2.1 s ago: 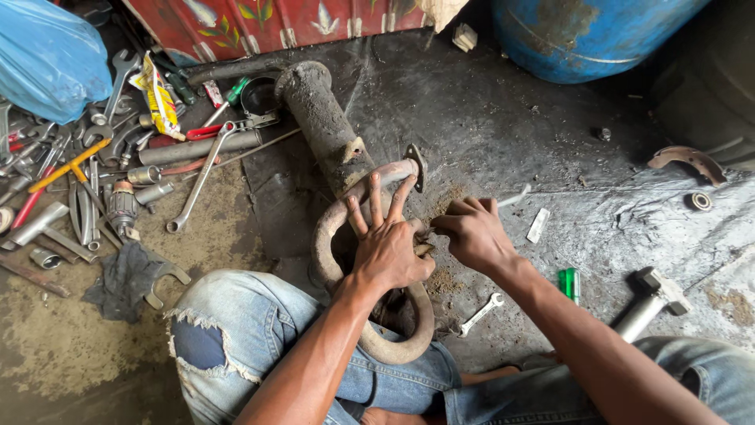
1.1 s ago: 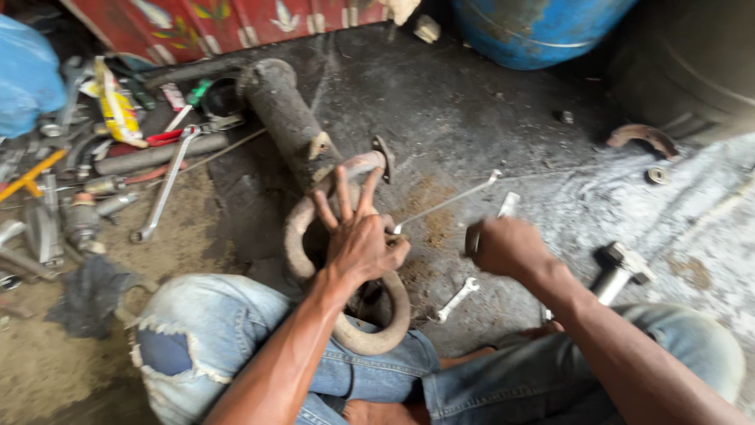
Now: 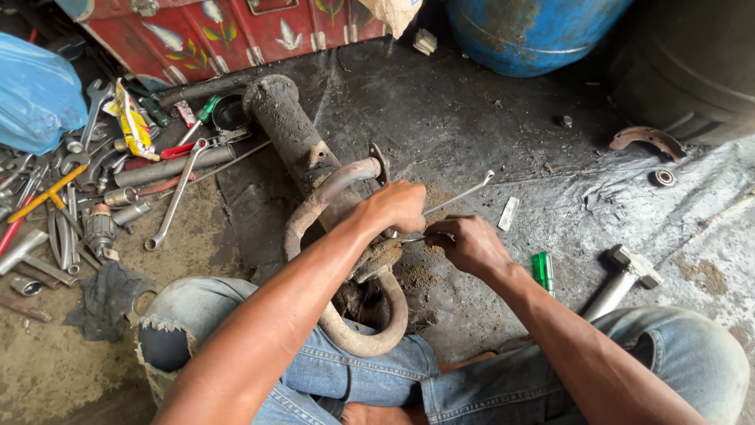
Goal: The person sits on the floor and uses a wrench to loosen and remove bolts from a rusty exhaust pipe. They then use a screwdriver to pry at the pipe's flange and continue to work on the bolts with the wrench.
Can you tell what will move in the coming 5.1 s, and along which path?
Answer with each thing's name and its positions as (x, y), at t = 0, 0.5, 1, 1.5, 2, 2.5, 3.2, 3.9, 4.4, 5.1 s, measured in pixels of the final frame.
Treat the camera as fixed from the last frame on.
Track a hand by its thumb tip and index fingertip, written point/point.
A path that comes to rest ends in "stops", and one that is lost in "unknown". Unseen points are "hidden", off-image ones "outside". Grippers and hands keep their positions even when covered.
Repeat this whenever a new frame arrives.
small combination wrench: (422, 238) (422, 233) (423, 228) (425, 223) (431, 232) (427, 236) (415, 231) (411, 237) (448, 218) (448, 228)
right hand: (430, 240)/(427, 236) (425, 230)/(423, 223) (429, 229)/(411, 229) (419, 226)/(429, 217) (440, 216)/(446, 222) (437, 226)/(438, 225) (411, 233)/(410, 233) (413, 241)/(407, 239) (454, 204)/(454, 206) (452, 226)/(457, 219)

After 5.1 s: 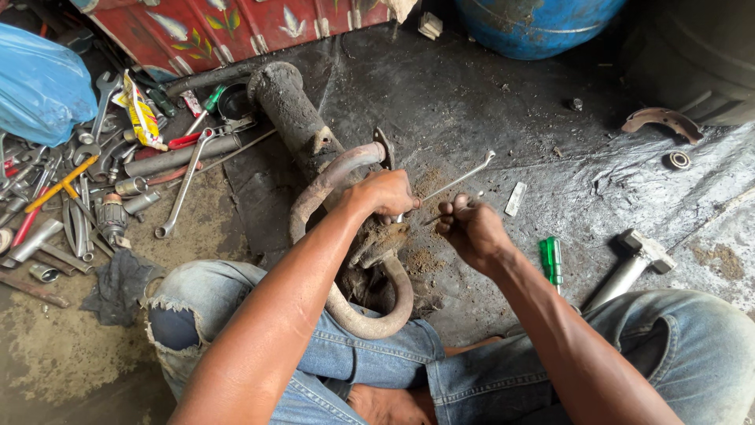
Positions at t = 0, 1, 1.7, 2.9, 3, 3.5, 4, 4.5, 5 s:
long offset ring wrench: (445, 188) (447, 186) (450, 186) (437, 201) (438, 200) (436, 197) (422, 174) (440, 180) (449, 193)
small combination wrench: (452, 211) (435, 216) (436, 214) (427, 216) (471, 196) (436, 211) (431, 185) (444, 187) (445, 207)
left hand: (414, 204)/(400, 216) (420, 202)/(403, 214) (418, 202)/(402, 214) (417, 213)/(406, 210) (413, 215)/(402, 212) (398, 241)/(393, 197) (402, 235)/(389, 204) (398, 237)/(397, 213) (408, 238)/(398, 219)
right hand: (457, 211)/(462, 204) (434, 207)/(434, 209) (434, 207)/(433, 206) (416, 219)/(417, 215) (454, 196)/(455, 196) (447, 187)/(438, 196) (413, 173)/(413, 199) (432, 167)/(425, 203) (449, 178)/(440, 197)

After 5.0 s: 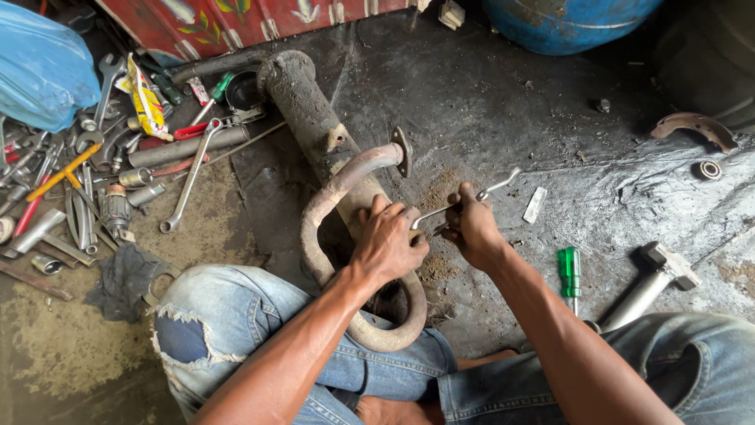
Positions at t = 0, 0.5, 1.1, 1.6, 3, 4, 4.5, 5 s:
long offset ring wrench: (465, 199) (466, 200) (459, 205) (464, 184) (450, 208) (450, 215) (447, 184) (453, 210)
small combination wrench: (460, 214) (460, 214) (451, 220) (469, 197) hidden (444, 230) (448, 201) (448, 229)
left hand: (421, 245)/(411, 224) (417, 240)/(412, 220) (413, 242)/(412, 231) (414, 245)/(415, 212) (404, 256)/(410, 224) stops
right hand: (466, 184)/(456, 204) (476, 186)/(459, 203) (462, 190)/(450, 208) (465, 172)/(447, 200) (459, 195)/(447, 209) (458, 199)/(447, 210) (437, 181)/(430, 204) (459, 194)/(447, 211)

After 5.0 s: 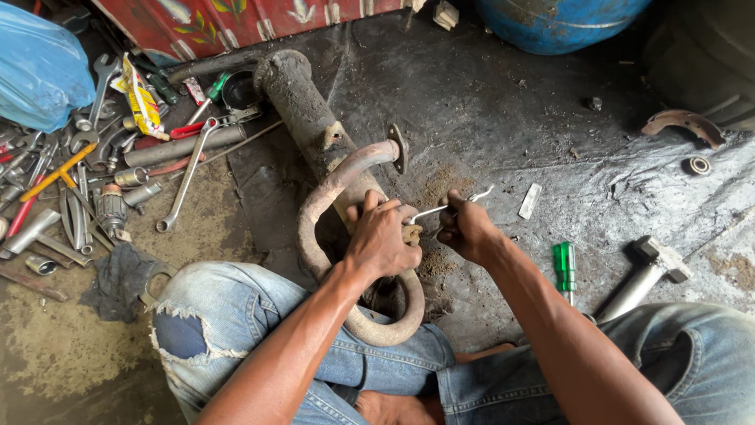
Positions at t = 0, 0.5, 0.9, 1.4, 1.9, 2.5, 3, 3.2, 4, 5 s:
long offset ring wrench: (451, 205) (444, 206) (445, 207) (442, 209) (441, 209) (440, 204) (442, 201) (440, 201) (424, 213) (438, 198)
small combination wrench: (446, 224) (444, 219) (445, 218) (442, 220) (442, 224) (440, 218) (432, 225) (427, 223) (429, 216) (446, 217)
left hand: (407, 255)/(408, 221) (405, 248)/(408, 222) (406, 249)/(407, 220) (407, 252)/(406, 216) (407, 250)/(409, 216) (407, 246)/(412, 217) (405, 245)/(409, 217) (401, 243)/(407, 215) (417, 193)/(409, 195) (409, 203)/(404, 204)
right hand: (456, 189)/(445, 207) (468, 190)/(456, 204) (450, 195)/(442, 208) (439, 206)/(435, 215) (441, 212)/(436, 221) (437, 210)/(432, 219) (439, 221)/(437, 223) (440, 220)/(428, 216) (423, 226)/(430, 206) (413, 234)/(407, 225)

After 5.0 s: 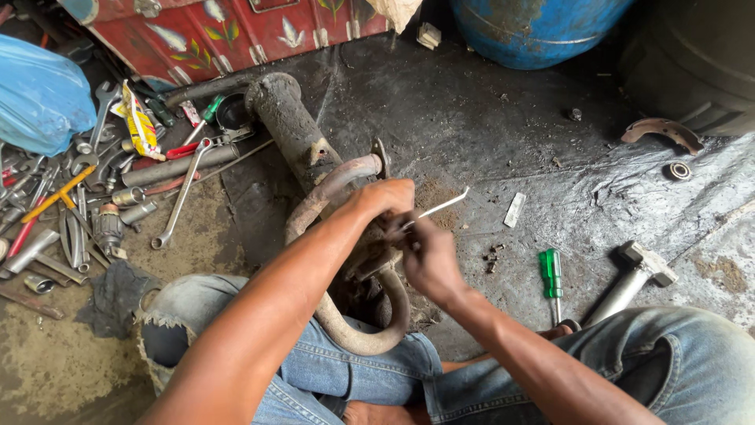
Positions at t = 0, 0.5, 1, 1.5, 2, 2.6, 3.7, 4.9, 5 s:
long offset ring wrench: (429, 211) (435, 200) (447, 187) (444, 184) (441, 185) (440, 185) (432, 217) stops
left hand: (401, 216)/(396, 217) (400, 219)/(398, 224) (399, 218)/(408, 216) (394, 216)/(414, 205) (392, 214)/(412, 203) (396, 216)/(408, 214) (398, 216)/(393, 220) (394, 216)/(391, 223) (393, 220)/(398, 225)
right hand: (399, 245)/(392, 237) (461, 212)/(460, 213) (440, 218)/(444, 218) (433, 213)/(439, 210) (437, 215)/(439, 216) (438, 214)/(437, 215) (446, 214)/(444, 215) (430, 212)/(432, 214) (430, 209)/(432, 212)

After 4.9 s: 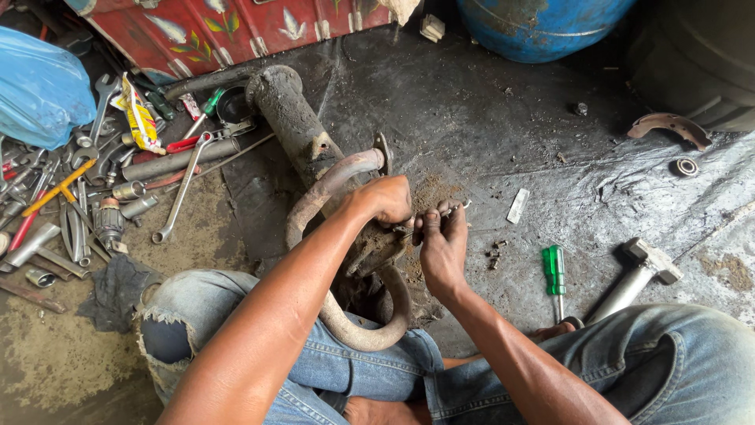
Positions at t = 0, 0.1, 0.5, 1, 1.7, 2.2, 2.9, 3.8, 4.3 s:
long offset ring wrench: (434, 216) (434, 216) (433, 212) (427, 212) (440, 204) (442, 179) (433, 181) (447, 194) (449, 187)
small combination wrench: (427, 223) (427, 224) (414, 218) (413, 218) (399, 217) (404, 231) (402, 229) (394, 219) (413, 218)
left hand: (396, 214)/(393, 221) (395, 217)/(400, 223) (402, 213)/(408, 212) (420, 228)/(405, 238) (397, 233)/(400, 237) (388, 265)/(399, 235) (399, 246)/(407, 238) (395, 236)/(395, 231) (407, 230)/(408, 224)
right hand: (432, 209)/(434, 212) (432, 206)/(435, 209) (403, 222)/(405, 220) (425, 231)/(427, 212) (417, 208)/(405, 208) (405, 216)/(393, 211) (405, 229)/(394, 221) (412, 224)/(405, 216) (425, 222)/(410, 213)

